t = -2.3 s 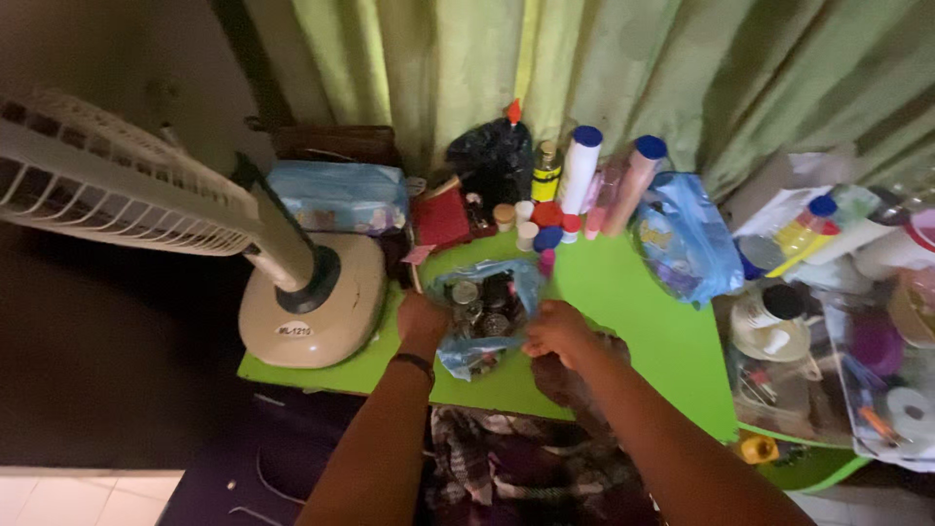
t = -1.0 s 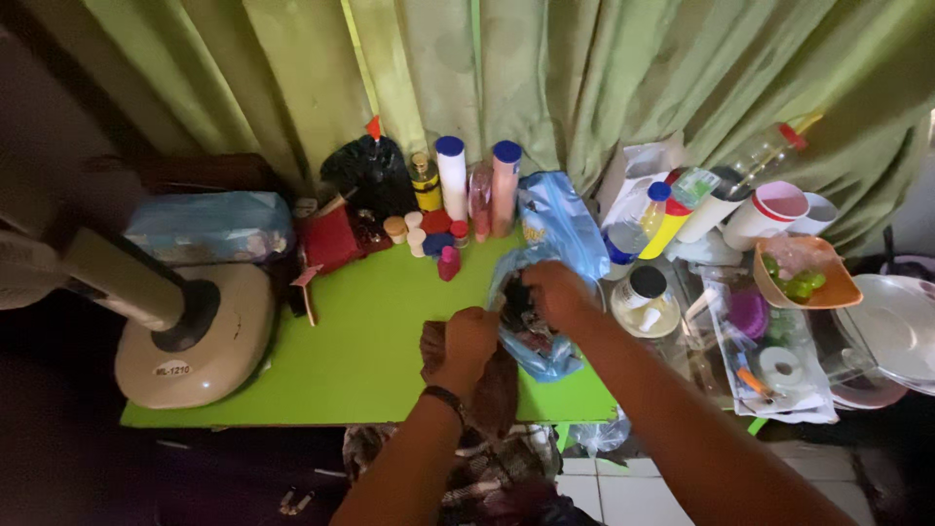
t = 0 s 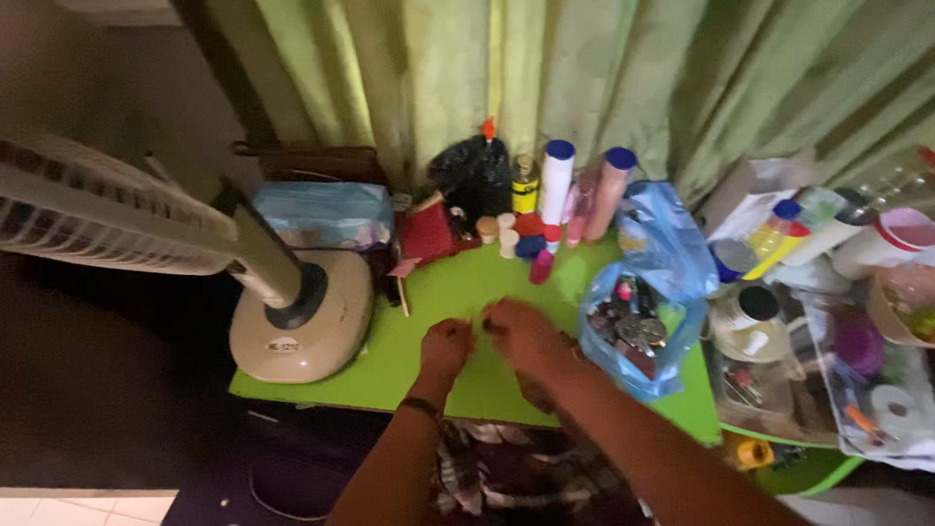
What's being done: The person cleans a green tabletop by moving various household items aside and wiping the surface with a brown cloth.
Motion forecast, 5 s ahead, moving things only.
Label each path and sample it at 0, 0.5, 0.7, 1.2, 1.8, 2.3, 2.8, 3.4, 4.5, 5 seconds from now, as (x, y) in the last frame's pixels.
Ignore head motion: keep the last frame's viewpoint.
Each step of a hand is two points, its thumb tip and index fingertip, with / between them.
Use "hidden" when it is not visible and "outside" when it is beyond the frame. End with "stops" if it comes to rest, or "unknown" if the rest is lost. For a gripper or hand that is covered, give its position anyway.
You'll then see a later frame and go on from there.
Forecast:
red box: (425, 231) (425, 231) (424, 234) (419, 261) (420, 264) (420, 264) (420, 264) (420, 264) (411, 260) (407, 269)
clear bottle with wide black cap: hidden hidden hidden (429, 209) (425, 215) (411, 248) (758, 185) (771, 272) hidden hidden
left hand: (468, 328)/(470, 332) (431, 339)/(429, 335) (428, 337)/(424, 339) (425, 312)/(423, 311) (412, 301)/(416, 302) (395, 241)/(411, 263) (519, 255)/(528, 266) (572, 260)/(574, 265) (416, 297)/(416, 299) (389, 277)/(402, 283)
right hand: (494, 335)/(486, 320) (429, 339)/(439, 319) (445, 254)/(464, 247) (454, 242)/(450, 233) (422, 216)/(429, 198) (418, 255)/(430, 240) (776, 161)/(817, 139) (780, 270)/(799, 249) (426, 259)/(438, 272) (445, 247)/(450, 286)

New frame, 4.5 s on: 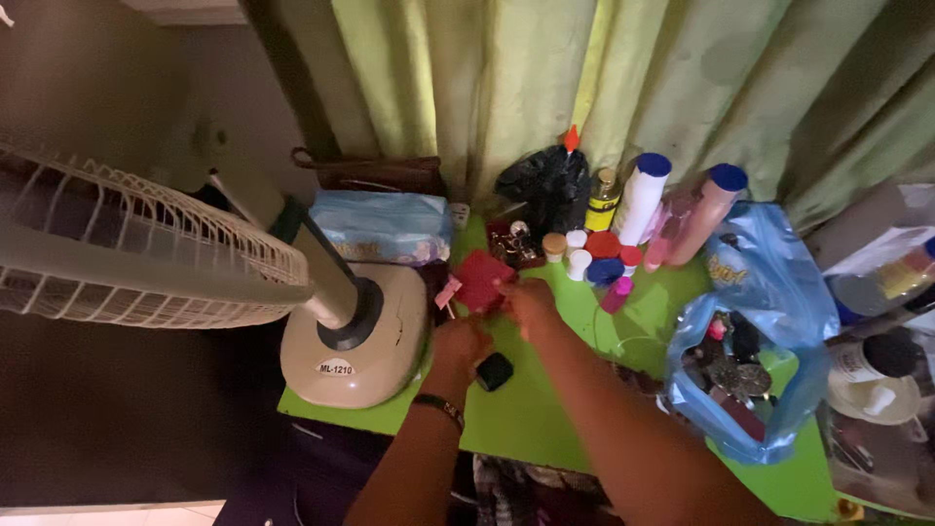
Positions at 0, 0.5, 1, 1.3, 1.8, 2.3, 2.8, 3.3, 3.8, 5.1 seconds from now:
red box: (482, 281) (480, 292) (466, 299) (473, 317) (481, 317) (477, 313) (720, 281) (899, 318) (853, 313) (420, 321)
dark jewelry tray: (513, 243) (513, 243) (509, 260) (512, 318) (512, 318) (512, 318) (512, 318) (512, 318) (512, 318) (501, 314)
clear applicator bottle with black nozzle: hidden hidden hidden hidden (510, 235) (545, 245) (817, 245) outside (906, 327) hidden
left hand: (483, 319)/(483, 322) (456, 297)/(470, 304) (432, 313)/(448, 307) (435, 325)/(453, 310) (442, 323)/(462, 313) (445, 316)/(458, 312) (678, 276)/(672, 272) (792, 290)/(814, 304) (756, 298)/(776, 300) (384, 348)/(397, 340)
right hand: (493, 277)/(503, 290) (513, 264)/(516, 306) (516, 274)/(526, 285) (496, 259)/(500, 240) (499, 232)/(502, 226) (553, 253)/(551, 233) (820, 254)/(827, 242) outside (887, 343)/(914, 324) (531, 336)/(539, 329)

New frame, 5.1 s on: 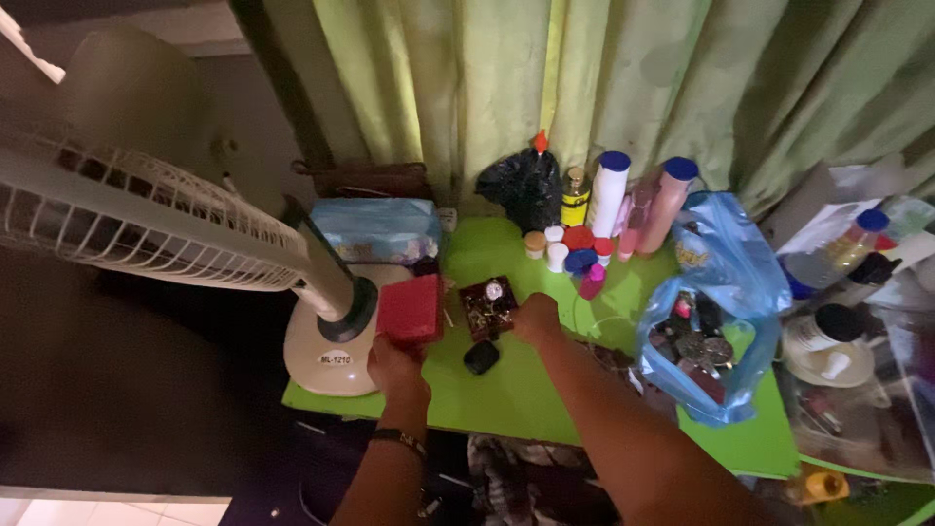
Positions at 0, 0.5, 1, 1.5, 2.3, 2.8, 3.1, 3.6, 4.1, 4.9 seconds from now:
open blue plastic bag of trinkets: (706, 351) (706, 351) (706, 351) (706, 351) (680, 351) (681, 349) (685, 353) (685, 347) (730, 357) (730, 357)
red box: (411, 308) (523, 278) (619, 277) (656, 300) (690, 329) (712, 344) stops
dark jewelry tray: (489, 307) (584, 300) (698, 329) (696, 336) hidden hidden hidden hidden hidden hidden
left hand: (379, 334)/(391, 328) (487, 299)/(501, 308) (578, 300)/(600, 304) (609, 312)/(605, 312) (625, 330)/(610, 332) (648, 325)/(633, 328) (689, 340)/(644, 331) (668, 338)/(636, 336) (624, 315)/(616, 324) (490, 357)/(482, 346)
right hand: (519, 327)/(526, 320) (612, 299)/(635, 310) (742, 334)/(761, 326) (724, 350)/(730, 341) (660, 353)/(699, 315) (709, 334)/(720, 317) (754, 344)/(764, 323) (752, 331)/(753, 318) (666, 325)/(671, 321) (567, 400)/(575, 411)

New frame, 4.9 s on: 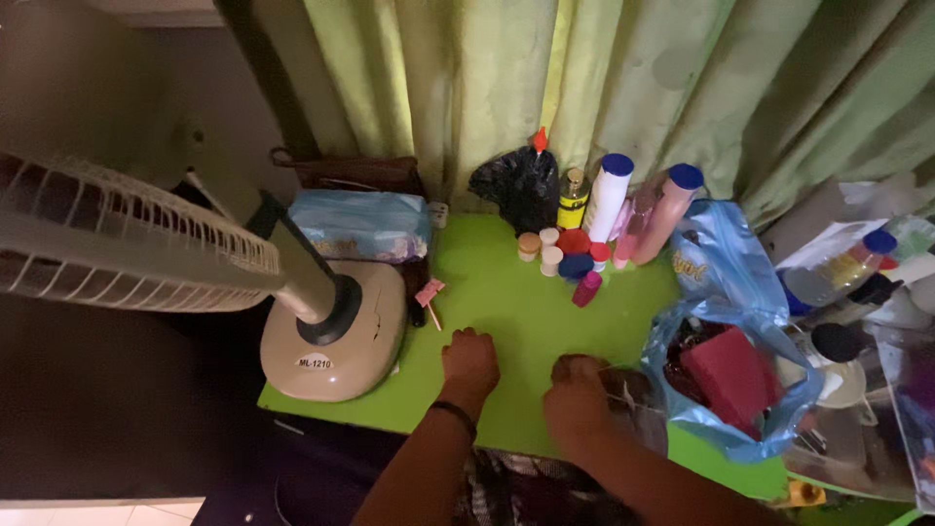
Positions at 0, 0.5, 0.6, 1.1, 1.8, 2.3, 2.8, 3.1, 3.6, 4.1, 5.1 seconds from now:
brown cloth: (614, 397) (553, 368) (551, 356) (512, 304) (494, 289) (493, 310) (467, 231) (457, 225) (478, 258) (526, 347) (543, 349)
black plastic bag with orange-tipped bottle: (519, 186) (519, 186) (519, 186) (519, 186) (519, 186) (519, 186) (519, 186) (519, 186) (519, 186) (519, 186) (518, 244)
small white charger: (437, 213) (437, 213) (442, 215) (441, 224) hidden hidden (417, 354) stops
left hand: (486, 364)/(478, 352) (476, 260)/(465, 253) (470, 250)/(455, 241) (462, 248)/(458, 230) (415, 335)/(413, 321) (425, 315)/(427, 300) (435, 286)/(401, 285) (415, 291)/(396, 289) (408, 288)/(393, 287) (465, 236)/(445, 233) (536, 198)/(520, 188)
right hand: (566, 412)/(574, 423) (512, 358)/(513, 342) (512, 350)/(508, 330) (471, 299)/(470, 288) (458, 296)/(467, 271) (473, 331)/(456, 301) (453, 233)/(457, 221) (438, 237)/(442, 215) (460, 271)/(469, 247) (500, 379)/(500, 331) (488, 382)/(499, 329)

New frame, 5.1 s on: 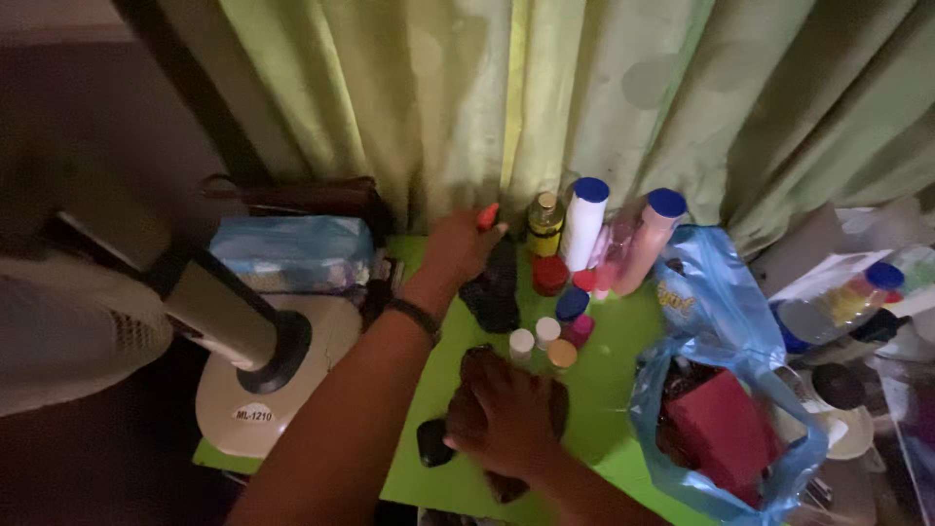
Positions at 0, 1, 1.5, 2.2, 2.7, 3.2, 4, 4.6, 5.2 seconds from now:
open blue plastic bag of trinkets: (726, 431) (712, 417) (731, 421) stops
brown cloth: (505, 416) (547, 417) (547, 417) (547, 417) (547, 417) (547, 417) (547, 417) (547, 417) (517, 421)
black plastic bag with orange-tipped bottle: (489, 278) (393, 281) stops
yellow-labelled bottle: (544, 226) (544, 226) (544, 226) (544, 226) (559, 230) (568, 323) stops
white bottle with blue cap: (583, 222) (583, 222) (583, 222) (583, 222) (594, 225) (608, 309) (606, 326) stops
peach bottle with blue cap: (647, 240) (647, 240) (647, 240) (647, 240) (647, 240) (647, 240) (652, 246) (678, 273) (672, 273)
translucent pink bottle: (614, 251) (614, 251) (614, 251) (614, 251) (614, 251) (614, 252) (615, 252) (636, 312) (616, 266)
left hand: (506, 228)/(491, 215) (507, 241)/(483, 213) (521, 280)/(516, 272) (595, 341)/(589, 323) (549, 215)/(555, 197) (575, 311)/(560, 289) (609, 237)/(616, 230) (620, 303)/(622, 297) (521, 261)/(520, 250)
right hand: (455, 436)/(468, 373) (673, 333)/(686, 331) (543, 280)/(534, 267) (627, 316)/(631, 304) (592, 200)/(590, 166) (608, 278)/(609, 250) (643, 223)/(630, 210) (658, 269)/(671, 251) (500, 427)/(486, 383)

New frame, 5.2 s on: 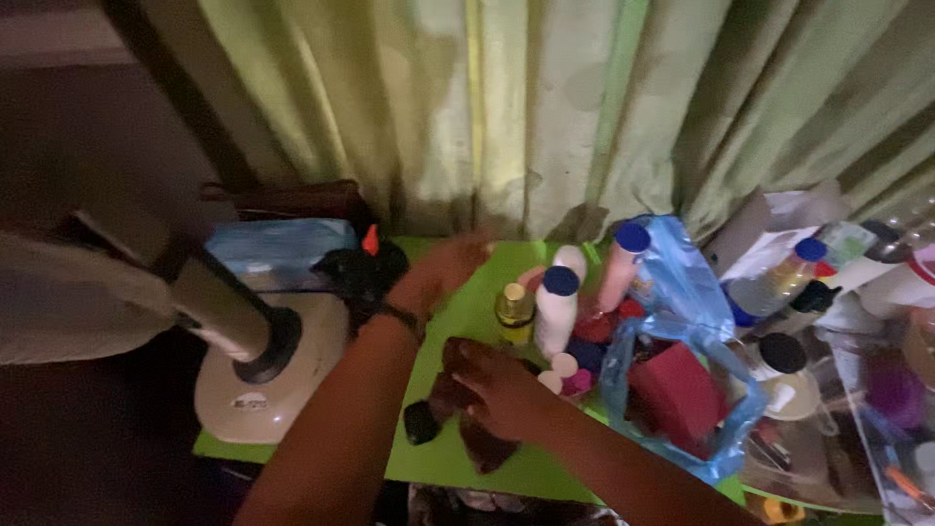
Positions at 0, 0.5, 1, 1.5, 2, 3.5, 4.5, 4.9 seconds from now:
brown cloth: (479, 402) (458, 353) (476, 280) (524, 253) (428, 255) (458, 386) (454, 391) (455, 412)
left hand: (487, 257)/(487, 248) (431, 321)/(426, 312) (445, 378)/(436, 327) (446, 377)/(438, 344) (450, 376)/(441, 342) (442, 320)/(435, 315) (427, 351)/(426, 340) (440, 344)/(435, 327)
right hand: (466, 410)/(452, 370) (441, 354)/(445, 333) (483, 266)/(502, 255) (541, 245)/(562, 242) (408, 270)/(403, 256) (442, 398)/(439, 364) (448, 398)/(445, 366) (443, 415)/(444, 380)

